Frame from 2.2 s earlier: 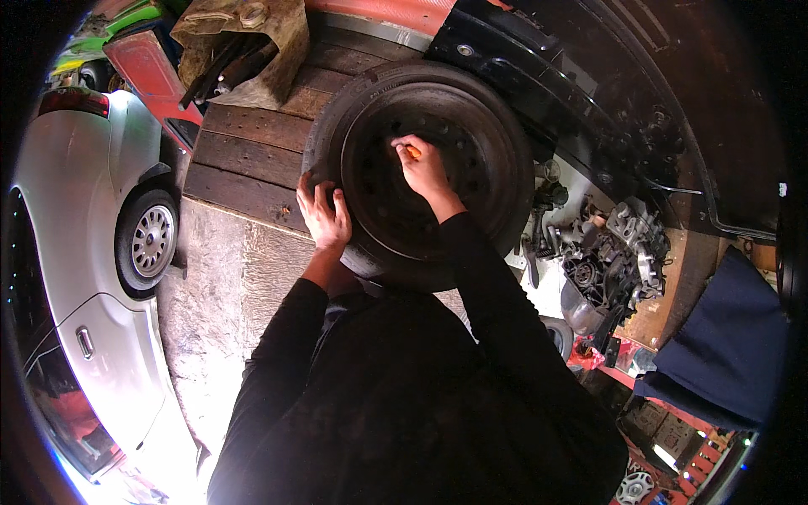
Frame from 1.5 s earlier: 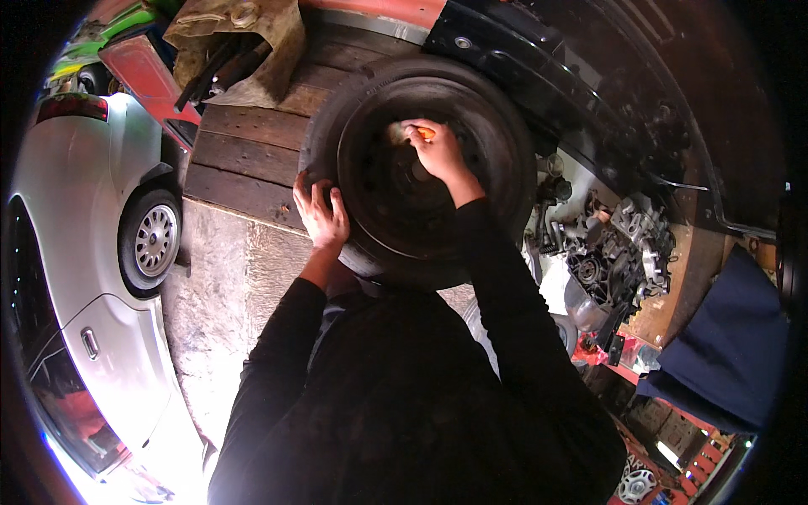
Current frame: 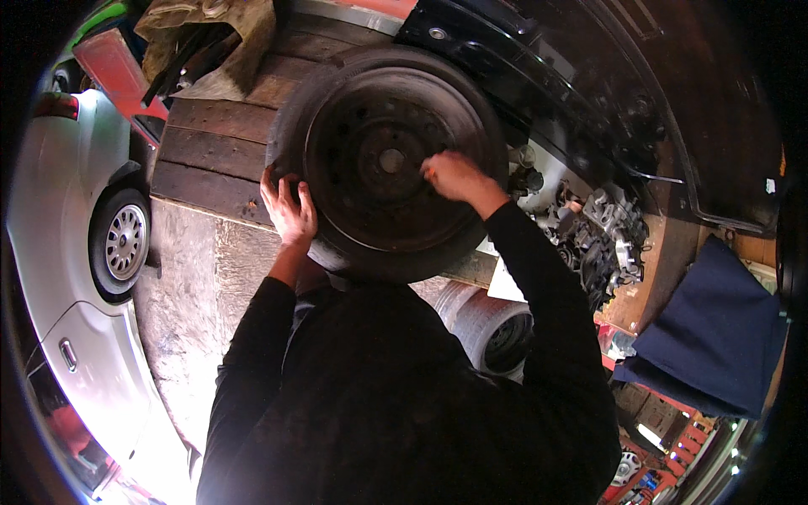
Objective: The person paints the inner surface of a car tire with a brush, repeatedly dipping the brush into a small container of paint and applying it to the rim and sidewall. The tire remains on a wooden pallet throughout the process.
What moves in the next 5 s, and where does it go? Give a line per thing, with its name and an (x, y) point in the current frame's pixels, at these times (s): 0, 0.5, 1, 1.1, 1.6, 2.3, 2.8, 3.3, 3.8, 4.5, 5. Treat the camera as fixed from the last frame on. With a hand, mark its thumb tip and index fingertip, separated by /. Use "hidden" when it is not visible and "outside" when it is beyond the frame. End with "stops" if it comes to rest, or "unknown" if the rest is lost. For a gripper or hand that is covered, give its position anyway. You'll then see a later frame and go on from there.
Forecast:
paintbrush with orange handle: (429, 169) (379, 177) (421, 199) (410, 217) (455, 172) (410, 152) (395, 147) (390, 167) (391, 186) (425, 183) (430, 141)
left hand: (303, 181)/(295, 174) (303, 181)/(295, 175) (301, 182)/(294, 175) (301, 181)/(293, 175) (298, 179)/(292, 173) (299, 179)/(290, 173) (246, 215)/(235, 207) (295, 184)/(268, 167) (297, 185)/(270, 167) (287, 184)/(260, 167) (280, 185)/(254, 170)
right hand: (429, 174)/(427, 171) (379, 176)/(376, 180) (421, 187)/(417, 193) (427, 192)/(421, 197) (446, 177)/(447, 175) (416, 139)/(408, 143) (389, 143)/(389, 141) (381, 168)/(380, 163) (391, 183)/(388, 176) (417, 188)/(417, 182) (424, 140)/(425, 136)

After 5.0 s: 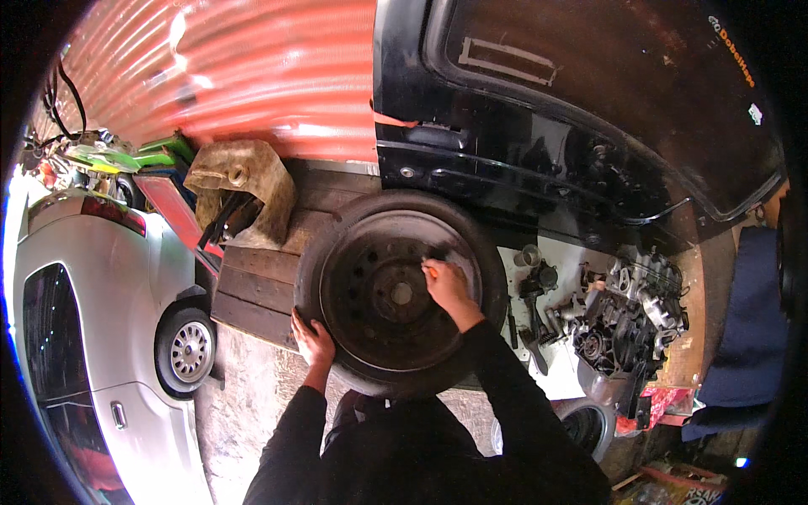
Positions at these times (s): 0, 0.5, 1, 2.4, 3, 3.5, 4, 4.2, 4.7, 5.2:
paintbrush with orange handle: (429, 269) (372, 275) (388, 261) (380, 247) (400, 239) (417, 242) (365, 254) (376, 246) (361, 272) (363, 264)
right hand: (423, 269)/(425, 265) (378, 275)/(376, 270) (379, 265)/(379, 262) (389, 246)/(388, 240) (404, 244)/(402, 236) (409, 248)/(410, 242) (375, 249)/(372, 246) (378, 248)/(375, 246) (372, 265)/(367, 264) (368, 264)/(364, 264)

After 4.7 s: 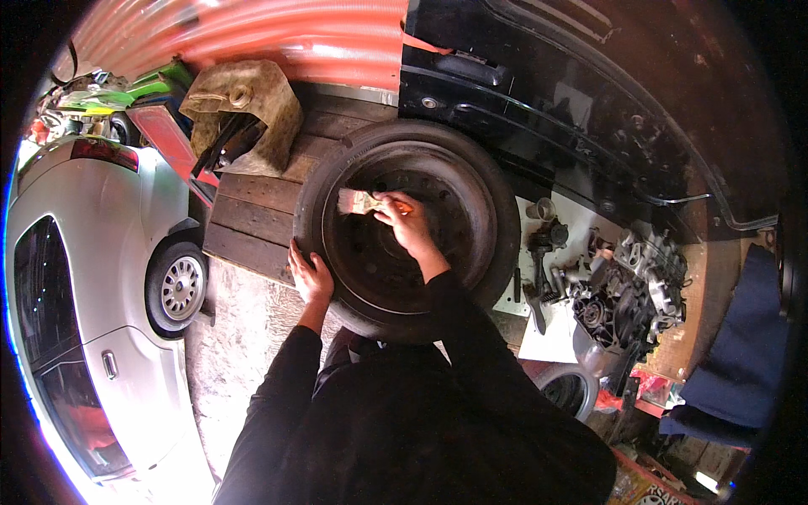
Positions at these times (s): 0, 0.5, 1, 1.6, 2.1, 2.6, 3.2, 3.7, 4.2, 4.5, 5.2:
paintbrush with orange handle: (371, 203) (375, 194) (371, 214) (378, 235) (394, 256) (376, 203) (395, 249) (432, 238) (406, 219) (410, 167) (370, 135)
right hand: (384, 197)/(378, 195) (381, 195)/(376, 194) (381, 214)/(376, 209) (378, 239)/(377, 236) (393, 254)/(395, 255) (370, 211)/(371, 208) (389, 253)/(391, 251) (431, 234)/(435, 232) (406, 215)/(406, 211) (412, 168)/(412, 164) (371, 132)/(371, 132)

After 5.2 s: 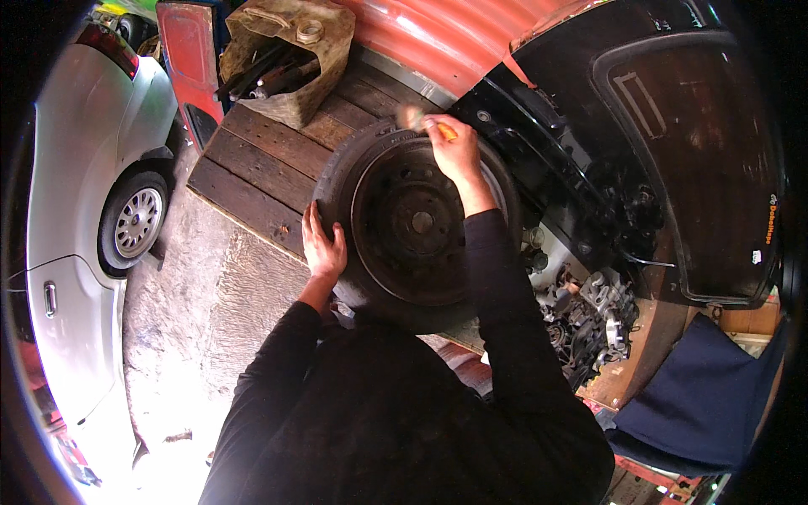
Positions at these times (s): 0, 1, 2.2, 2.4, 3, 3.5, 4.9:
paintbrush with orange handle: (425, 124) (363, 147) (425, 324) (418, 328) (431, 331) (501, 286) (528, 258)
left hand: (335, 224)/(311, 201) (319, 222)/(314, 205) (311, 209)/(309, 205) (315, 209)/(304, 204) (305, 204)/(290, 200) (297, 214)/(278, 208) (283, 215)/(269, 211)
right hand: (429, 122)/(427, 121) (349, 148)/(361, 151) (427, 345)/(415, 323) (422, 352)/(410, 335) (436, 355)/(429, 342) (506, 288)/(503, 278) (537, 253)/(533, 246)

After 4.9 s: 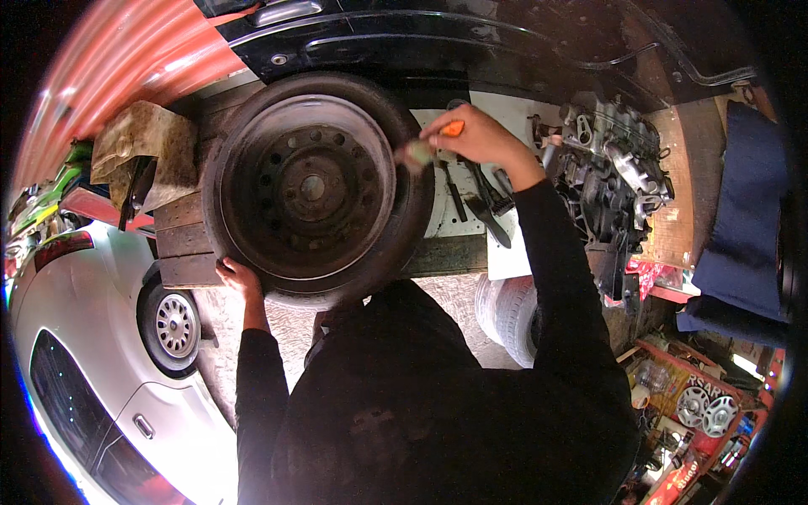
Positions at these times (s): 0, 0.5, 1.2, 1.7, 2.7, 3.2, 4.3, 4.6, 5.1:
paintbrush with orange handle: (429, 144) (449, 125) (425, 90) (409, 92) (415, 86) (368, 67) (381, 66) (315, 53) (286, 69)
left hand: (223, 257)/(219, 258) (223, 252)/(217, 254) (225, 253)/(219, 254) (227, 252)/(221, 255) (233, 252)/(224, 254) (236, 252)/(228, 255) (243, 251)/(232, 254) stops
right hand: (434, 131)/(427, 126) (450, 124)/(444, 119) (420, 105)/(412, 98) (406, 86)/(397, 83) (408, 83)/(411, 82) (368, 59)/(370, 58) (374, 52)/(379, 50) (318, 46)/(324, 49) (289, 59)/(295, 62)

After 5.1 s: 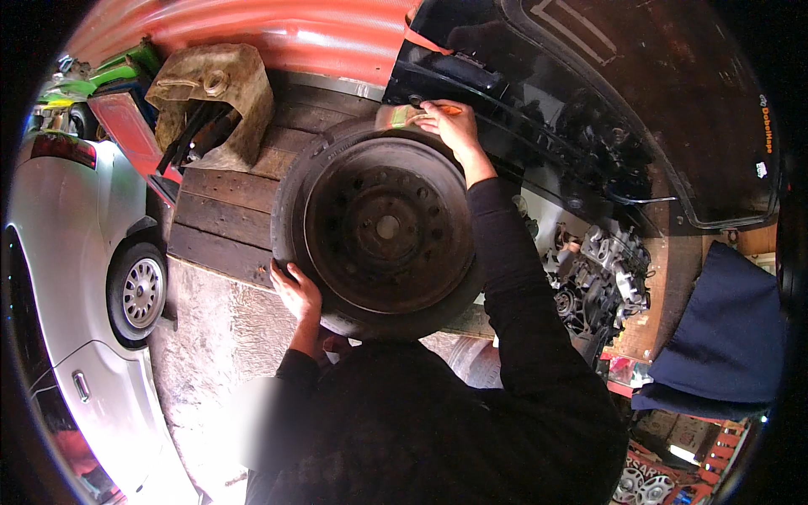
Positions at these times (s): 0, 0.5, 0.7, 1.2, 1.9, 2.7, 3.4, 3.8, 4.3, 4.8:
paintbrush with orange handle: (414, 115) (412, 118) (432, 113) (358, 130) (337, 123) (360, 103) (300, 192) (285, 236) (412, 273) (528, 278)
right hand: (423, 109)/(423, 112) (422, 110)/(419, 113) (416, 110)/(418, 110) (349, 125)/(350, 122) (331, 118)/(335, 118) (347, 107)/(348, 105) (295, 187)/(298, 185) (291, 238)/(285, 237) (435, 281)/(430, 274) (536, 288)/(532, 285)

